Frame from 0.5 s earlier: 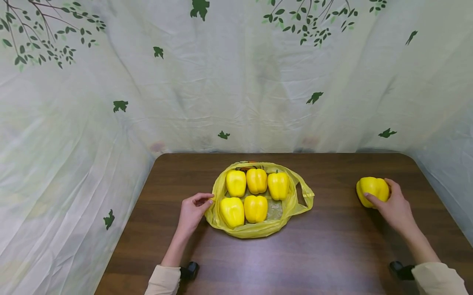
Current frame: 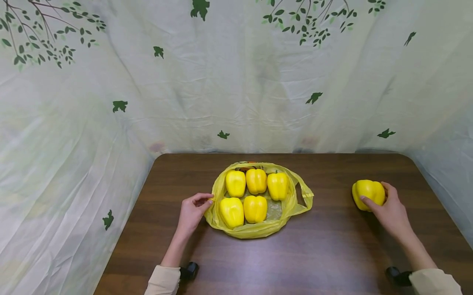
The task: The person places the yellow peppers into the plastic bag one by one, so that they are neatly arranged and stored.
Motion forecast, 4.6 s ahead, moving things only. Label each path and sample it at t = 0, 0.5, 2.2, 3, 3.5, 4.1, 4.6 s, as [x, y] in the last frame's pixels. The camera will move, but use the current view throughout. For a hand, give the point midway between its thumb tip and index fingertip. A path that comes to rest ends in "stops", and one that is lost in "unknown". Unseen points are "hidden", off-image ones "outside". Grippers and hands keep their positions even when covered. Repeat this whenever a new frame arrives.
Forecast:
yellow bell pepper: [368, 194] [367, 196] [341, 197] [324, 198] [314, 198] [303, 197] [295, 198]
right hand: [364, 190] [363, 192] [336, 193] [318, 196] [307, 195] [297, 195] [288, 195]

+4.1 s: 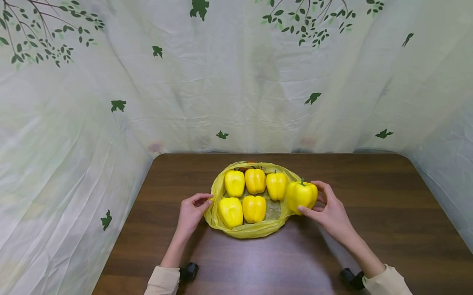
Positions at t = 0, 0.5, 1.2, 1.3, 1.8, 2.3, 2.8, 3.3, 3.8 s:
yellow bell pepper: [302, 197] [294, 197] [281, 200] [281, 200] [280, 207] [280, 210] [278, 209] stops
right hand: [296, 194] [287, 194] [274, 198] [274, 199] [271, 205] [271, 207] [269, 205] stops

